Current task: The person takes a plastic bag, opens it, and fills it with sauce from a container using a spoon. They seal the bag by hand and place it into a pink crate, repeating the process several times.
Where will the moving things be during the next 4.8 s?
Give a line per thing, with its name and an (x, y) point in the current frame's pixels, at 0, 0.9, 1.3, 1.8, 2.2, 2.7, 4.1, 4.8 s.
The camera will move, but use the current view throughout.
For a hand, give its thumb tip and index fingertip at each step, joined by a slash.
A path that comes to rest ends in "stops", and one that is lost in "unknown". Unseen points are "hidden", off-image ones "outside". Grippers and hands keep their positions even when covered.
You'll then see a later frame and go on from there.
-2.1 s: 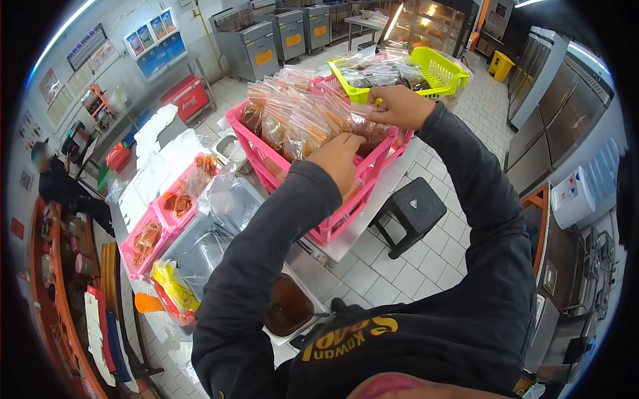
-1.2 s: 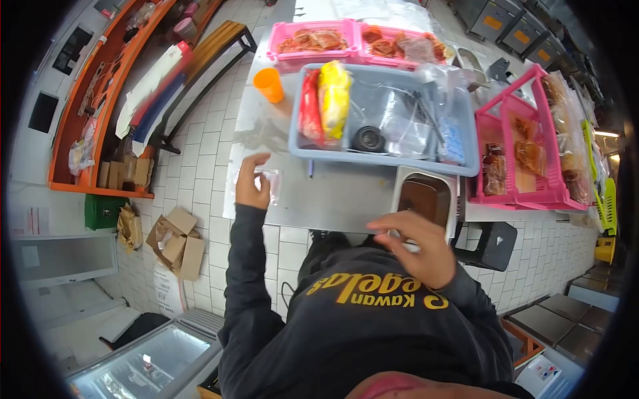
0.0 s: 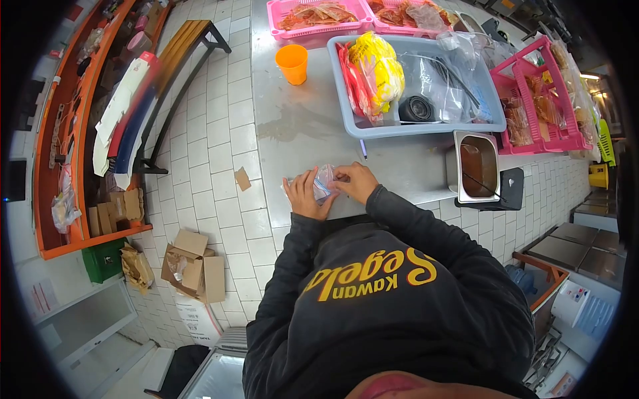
stack of clear zip bags: (324, 181) (381, 167) (370, 178) (369, 176) (367, 176) (372, 216) (388, 217) (407, 191)
small clear zip bag: hidden hidden hidden hidden (389, 165) (415, 164) (415, 176) (434, 173)
left hand: (338, 196)/(316, 168) (366, 189)/(347, 151) (375, 172)/(371, 151) (368, 170)/(374, 158) (364, 170)/(363, 156) (376, 195)/(371, 195) (406, 198)/(402, 193) (420, 189)/(426, 181)
right hand: (333, 185)/(335, 175) (399, 164)/(395, 157) (389, 180)/(386, 173) (402, 167)/(404, 153) (409, 165)/(408, 162) (442, 155)/(436, 156) (430, 200)/(419, 195) (451, 181)/(476, 167)

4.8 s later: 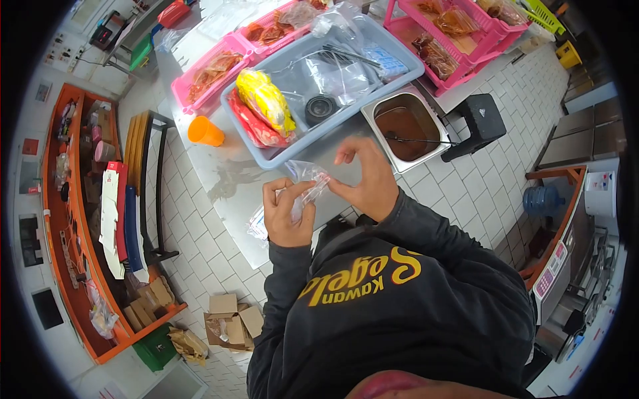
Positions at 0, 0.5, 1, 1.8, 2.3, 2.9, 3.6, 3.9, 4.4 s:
stack of clear zip bags: (292, 206) (394, 205) (389, 202) (405, 168) (398, 169) (401, 168) (418, 160) (413, 190) (367, 186)
small clear zip bag: (308, 179) (387, 210) (371, 190) (381, 151) (373, 150) (376, 152) (394, 144) (384, 162) (348, 161)
black long-handled sauce spoon: (417, 140) (417, 140) (423, 139) (448, 124) (430, 126) (437, 123) (434, 129) stops
left hand: (307, 197)/(304, 189) (411, 215)/(410, 182) (408, 194)/(388, 173) (421, 153)/(400, 141) (416, 153)/(393, 142) (419, 154)/(397, 144) (432, 153)/(418, 132) (426, 169)/(406, 144) (375, 172)/(356, 146)
right hand: (333, 174)/(346, 147) (421, 212)/(416, 197) (451, 137)/(444, 135) (502, 112)/(488, 116) (473, 117)/(465, 118) (494, 110)/(480, 114) (454, 133)/(441, 132) (440, 138)/(432, 144) (400, 144)/(399, 135)

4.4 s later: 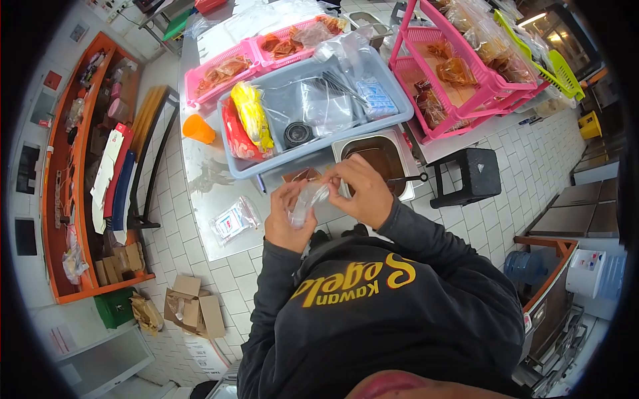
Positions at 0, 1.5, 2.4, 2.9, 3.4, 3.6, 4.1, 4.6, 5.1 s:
stack of clear zip bags: (297, 219) (277, 235) (307, 257) (354, 226) (385, 239) (392, 243) (387, 225) (384, 241) (368, 252)
small clear zip bag: hidden (282, 222) (338, 203) (369, 207) (405, 207) (414, 206) (400, 198) (401, 234) (381, 229)
left hand: (310, 209)/(294, 182) (275, 217)/(266, 206) (315, 225)/(321, 220) (379, 220)/(368, 219) (393, 212)/(398, 215) (402, 217)/(402, 221) (397, 213)/(399, 206) (398, 236)/(394, 227) (390, 244)/(383, 217)
right hand: (336, 189)/(334, 181) (293, 230)/(295, 215) (366, 183)/(358, 186) (388, 222)/(387, 214) (421, 207)/(411, 210) (429, 189)/(420, 190) (418, 197)/(429, 182) (415, 239)/(411, 230) (428, 172)/(441, 156)

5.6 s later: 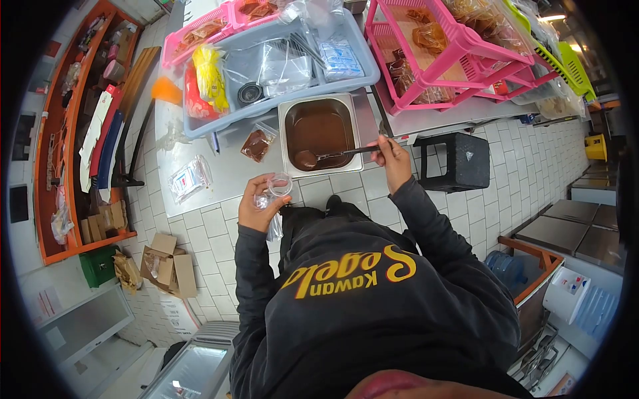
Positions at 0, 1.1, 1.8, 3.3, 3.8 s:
stack of clear zip bags: (269, 210) (279, 181) (285, 180) (199, 189) (177, 200)
small clear zip bag: (280, 185) (292, 149) (299, 149) (246, 152) (234, 181)
black long-handled sauce spoon: (341, 153) (349, 138) (345, 144) stops
left hand: (289, 199)/(272, 178) (300, 165)/(281, 147) (305, 165)/(288, 145) (213, 169)/(197, 150) (185, 176)/(187, 177)
right hand: (379, 140)/(370, 147) (386, 142)/(379, 140) (400, 149)/(389, 147) (229, 151)/(226, 143) (207, 174)/(211, 167)

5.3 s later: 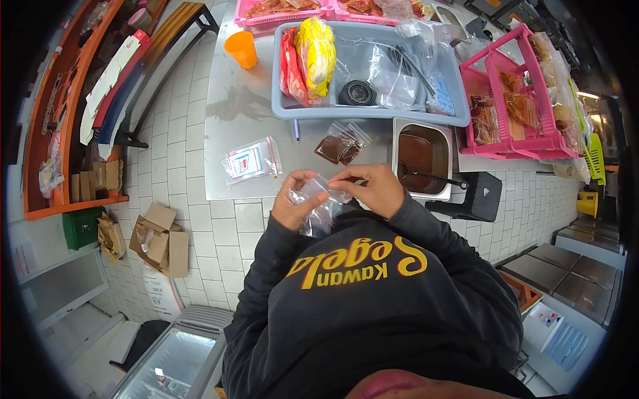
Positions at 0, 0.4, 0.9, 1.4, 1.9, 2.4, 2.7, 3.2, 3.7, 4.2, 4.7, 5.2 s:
stack of clear zip bags: (313, 211) (315, 213) (333, 208) (380, 224) (420, 224) (436, 249) (441, 250) (435, 245) (437, 254) (423, 221) (429, 238) (408, 248)
small clear zip bag: (326, 194) (350, 177) (357, 185) (426, 199) (441, 210) (458, 222) (458, 220) (459, 210) (458, 227) (451, 215) (443, 224) (426, 228)
left hand: (325, 195)/(314, 179) (320, 197)/(312, 197) (343, 180)/(342, 177) (401, 208)/(401, 202) (441, 222)/(434, 220) (454, 235)/(448, 231) (458, 236)/(452, 231) (448, 226)/(445, 222) (447, 232)/(448, 225) (435, 216)/(434, 210) (435, 223)/(442, 211) (426, 246)/(427, 218)
right hand: (338, 189)/(341, 188) (377, 163)/(375, 160) (384, 180)/(385, 176) (450, 189)/(444, 186) (452, 222)/(449, 213) (468, 228)/(459, 229) (467, 231)/(458, 230) (460, 227)/(459, 219) (473, 227)/(466, 225) (457, 233)/(467, 209) (449, 234)/(452, 223) (475, 192)/(496, 177)

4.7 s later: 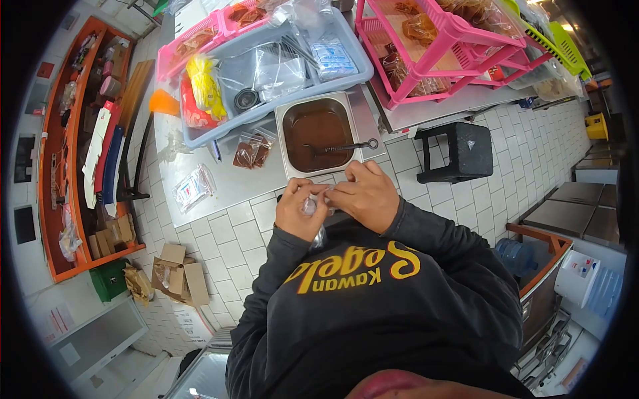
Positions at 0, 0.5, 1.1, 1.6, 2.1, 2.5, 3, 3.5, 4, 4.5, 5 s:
stack of clear zip bags: (313, 215) (293, 231) (280, 227) (283, 199) (288, 186) (281, 190) (287, 185) (280, 185) (243, 207) (208, 196) (188, 209)
small clear zip bag: (326, 197) (312, 206) (291, 200) (289, 169) (292, 153) (287, 157) (293, 153) (292, 153) (258, 162) (214, 166) (198, 184)
black long-handled sauce spoon: (343, 148) (343, 148) (340, 155) (352, 135) (341, 154) (340, 146) (345, 138) (330, 150) stops
left hand: (319, 197)/(320, 183) (319, 225)/(312, 194) (299, 217)/(288, 189) (299, 181)/(284, 164) (303, 165)/(286, 148) (295, 169)/(276, 154) (303, 165)/(285, 149) (303, 167)/(283, 147) (266, 188)/(244, 157) (212, 182)/(192, 158) (198, 189)/(194, 187)
right hand: (340, 205)/(334, 192) (374, 146)/(395, 118) (364, 150)/(359, 149) (394, 130)/(384, 129) (389, 164)/(379, 158) (367, 147)/(363, 143) (400, 141)/(389, 136) (353, 156)/(346, 151) (276, 155)/(269, 156) (232, 164)/(228, 158) (198, 177)/(205, 170)

